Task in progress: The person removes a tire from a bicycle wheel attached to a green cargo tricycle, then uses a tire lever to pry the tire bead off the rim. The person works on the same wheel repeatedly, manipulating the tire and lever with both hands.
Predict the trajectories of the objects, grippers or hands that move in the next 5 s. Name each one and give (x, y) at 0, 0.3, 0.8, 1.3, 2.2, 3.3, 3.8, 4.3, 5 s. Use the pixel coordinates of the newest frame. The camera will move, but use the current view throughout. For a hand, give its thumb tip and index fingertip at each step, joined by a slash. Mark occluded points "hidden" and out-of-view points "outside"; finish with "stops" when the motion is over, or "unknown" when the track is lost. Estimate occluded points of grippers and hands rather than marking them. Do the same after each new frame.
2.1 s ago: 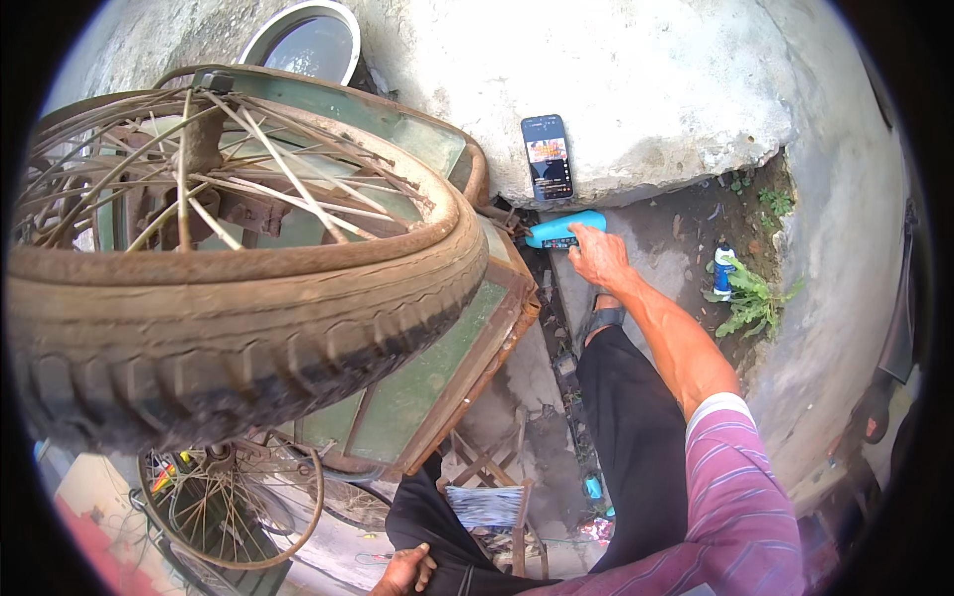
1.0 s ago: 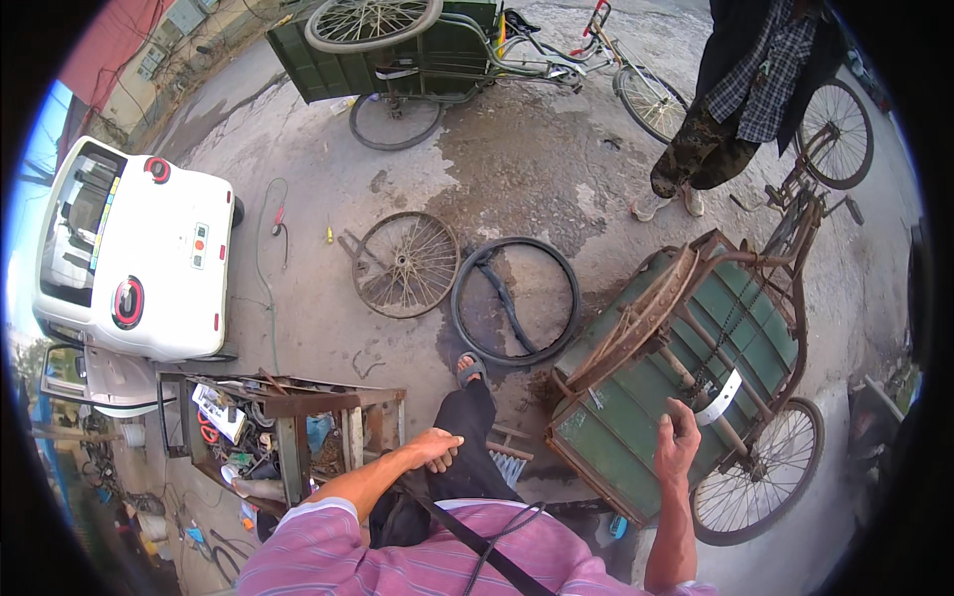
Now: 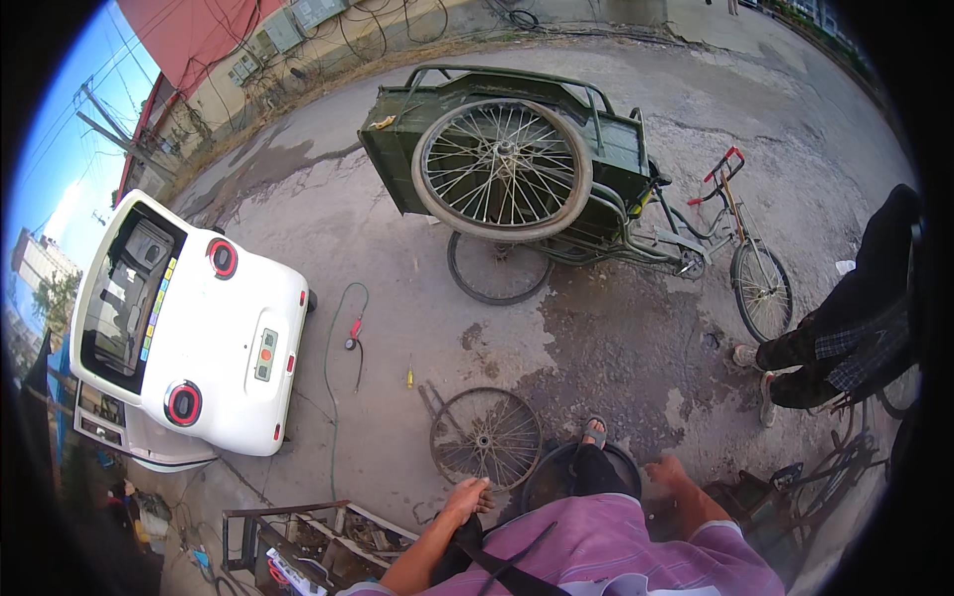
left hand: (483, 482)/(486, 492) (477, 416)/(481, 426) (439, 270)/(441, 277) (473, 195)/(473, 202) (582, 232)/(571, 222) (576, 249)/(565, 237) (585, 256)/(570, 246) (572, 234)/(569, 226) (578, 256)/(567, 245)
right hand: (644, 470)/(645, 472) (622, 323)/(623, 331) (563, 229)/(574, 251) (580, 227)/(578, 252) (549, 235)/(539, 259) (552, 241)/(536, 254) (540, 249)/(524, 259) (548, 235)/(545, 259) (543, 250)/(525, 255)

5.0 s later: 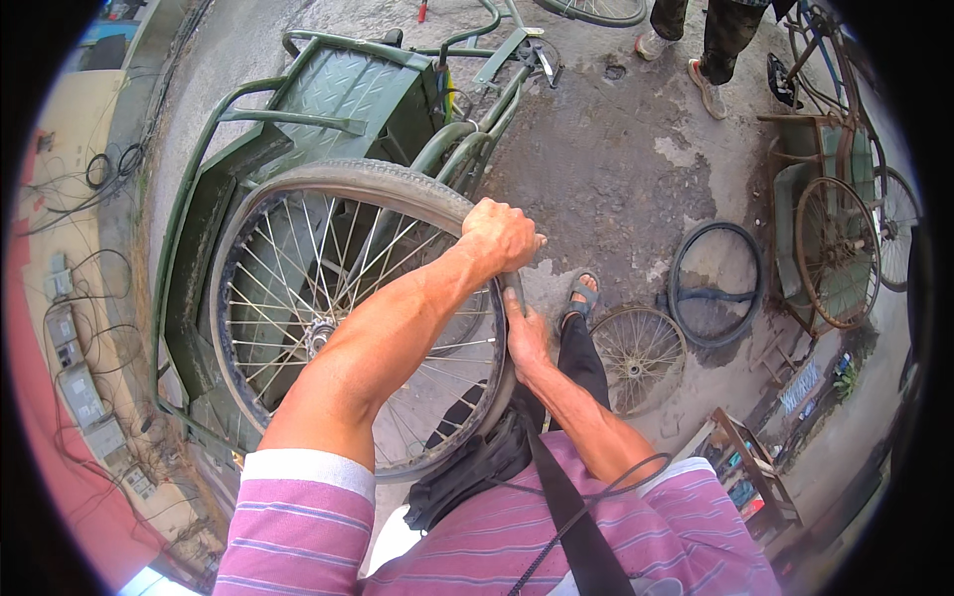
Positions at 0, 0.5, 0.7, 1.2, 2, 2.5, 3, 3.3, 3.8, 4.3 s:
left hand: (546, 240)/(508, 243) (507, 234)/(487, 227) (513, 237)/(484, 237) (533, 236)/(492, 242) (451, 259)/(479, 220) (454, 248)/(473, 209) (460, 255)/(478, 213) (461, 259)/(466, 208) (350, 189)/(303, 176) (356, 187)/(310, 168)
right hand: (507, 289)/(497, 313) (506, 321)/(510, 333) (500, 266)/(516, 270) (503, 274)/(513, 289) (502, 275)/(512, 286) (472, 271)/(508, 247) (480, 271)/(515, 249) (486, 271)/(516, 249) (488, 272)/(520, 253) (489, 270)/(524, 251)

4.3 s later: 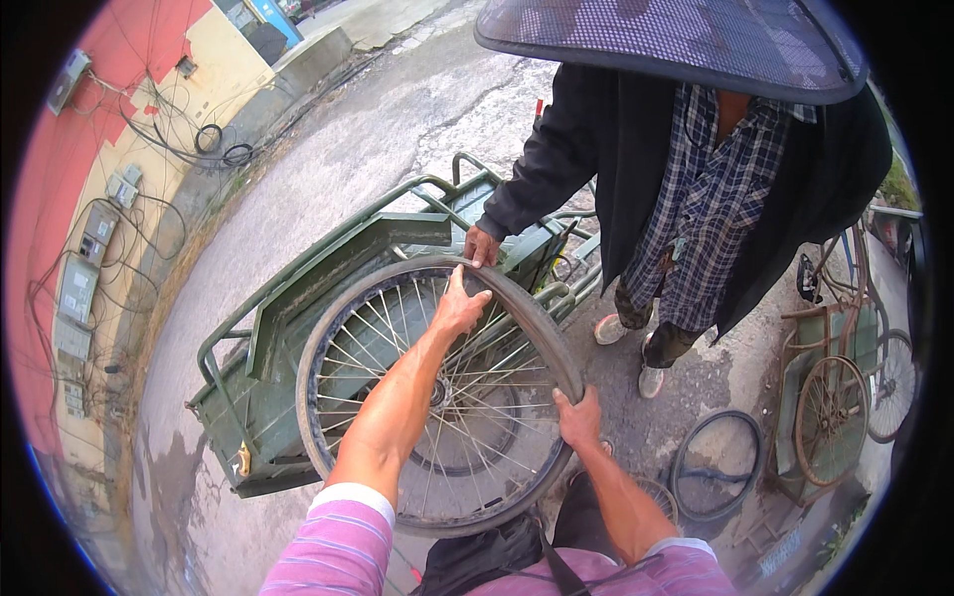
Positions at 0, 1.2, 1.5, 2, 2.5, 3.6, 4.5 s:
left hand: (488, 295)/(454, 266) (492, 299)/(457, 266) (495, 300)/(462, 266) (558, 360)/(558, 332) (588, 386)/(565, 377) (592, 410)/(570, 399) (599, 400)/(569, 394)
right hand: (556, 392)/(581, 388) (554, 399)/(578, 395) (557, 399)/(579, 393) (556, 397)/(575, 394) (554, 403)/(561, 406) (549, 422)/(556, 414) (557, 414)/(557, 410)

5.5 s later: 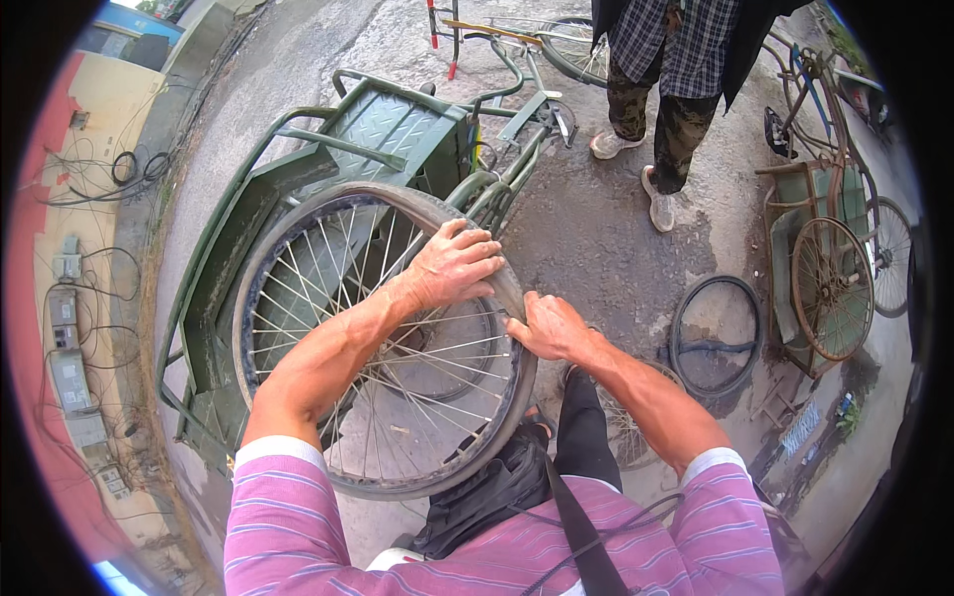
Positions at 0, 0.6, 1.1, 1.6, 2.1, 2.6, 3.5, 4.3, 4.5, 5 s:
spoked tricycle wheel with gray tire: (385, 340) (387, 332) (379, 329) (379, 327) (387, 319) (399, 322) (379, 336) (382, 335) stops
left hand: (483, 295)/(501, 263) (501, 307)/(502, 276) (507, 289)/(507, 266) (493, 276)/(496, 254) (510, 311)/(513, 287) (540, 308)/(515, 301) (564, 292)/(529, 293) (532, 273)/(497, 269) (546, 276)/(507, 274) (542, 278)/(508, 269)
right hand: (505, 326)/(536, 315) (508, 332)/(522, 328) (493, 297)/(517, 275) (501, 285)/(510, 277) (507, 322)/(506, 318) (501, 339)/(493, 336) (501, 320)/(509, 324) (515, 329)/(509, 327) (526, 332)/(505, 346) (515, 306)/(502, 329)

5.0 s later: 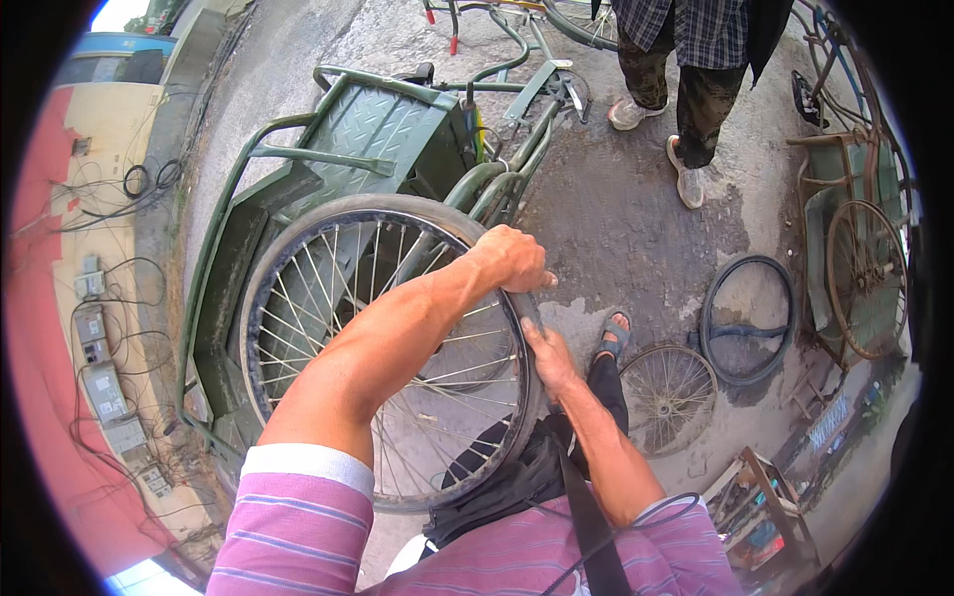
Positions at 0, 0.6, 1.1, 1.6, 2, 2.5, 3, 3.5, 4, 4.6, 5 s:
spoked tricycle wheel with gray tire: (391, 352) (384, 357) (391, 352) (392, 349) (401, 341) (390, 354) (395, 344) (380, 365) (384, 367) (363, 386) (374, 373)
left hand: (556, 284)/(519, 273) (541, 221)/(515, 226) (290, 409)/(270, 400) (319, 454)/(337, 443) (321, 444)/(333, 446) (329, 447)/(332, 441) (344, 452)/(350, 453) (356, 455)/(364, 451) (502, 495)/(519, 482) (505, 576)/(518, 574) (455, 554)/(467, 550)
right hand: (527, 318)/(515, 338) (520, 342)/(520, 340) (524, 308)/(535, 309) (548, 338)/(543, 348) (548, 320)/(566, 329) (561, 337)/(545, 347) (554, 301)/(559, 317) (578, 379)/(580, 357) (482, 427)/(483, 408) (434, 449)/(431, 438) (513, 454)/(511, 440)

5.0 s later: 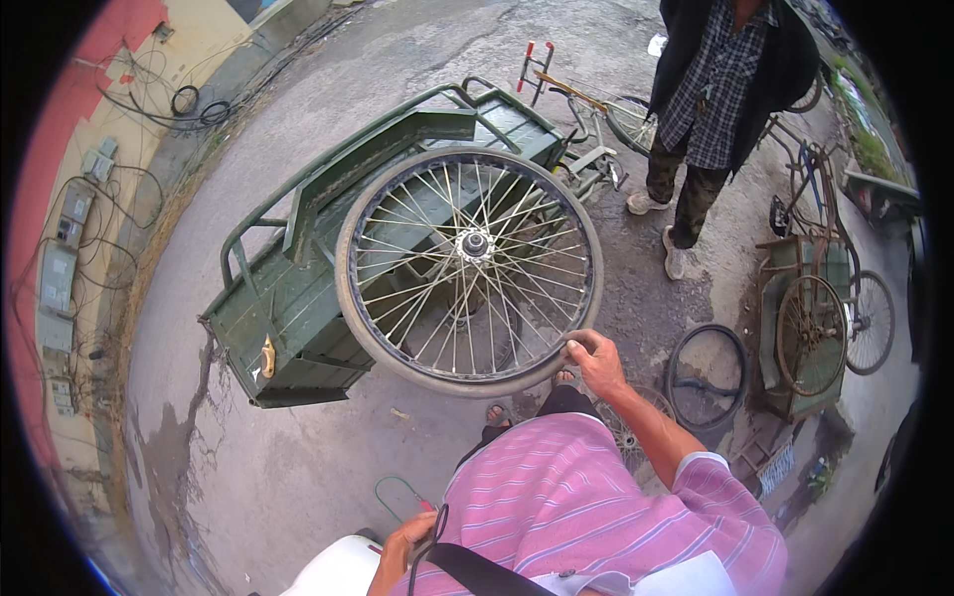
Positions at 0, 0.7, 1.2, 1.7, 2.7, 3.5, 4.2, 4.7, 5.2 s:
long metal tire lever: hidden (569, 480) (569, 480) (569, 480) (576, 516) (734, 477) (654, 312) (618, 236) (493, 226)
left hand: (445, 514)/(453, 518) (396, 483)/(394, 488) (437, 482)/(430, 485) (469, 475)/(463, 473) (472, 486)/(463, 485) (344, 310)/(359, 315) (449, 384)/(462, 387) (353, 328)/(357, 348) (358, 326)/(365, 350)
right hand: (569, 345)/(563, 342) (569, 535)/(566, 539) (567, 538)/(561, 539) (552, 479)/(548, 483) (561, 528)/(553, 532) (705, 508)/(694, 501) (667, 355)/(665, 370) (661, 267)/(663, 275) (553, 206)/(557, 199)

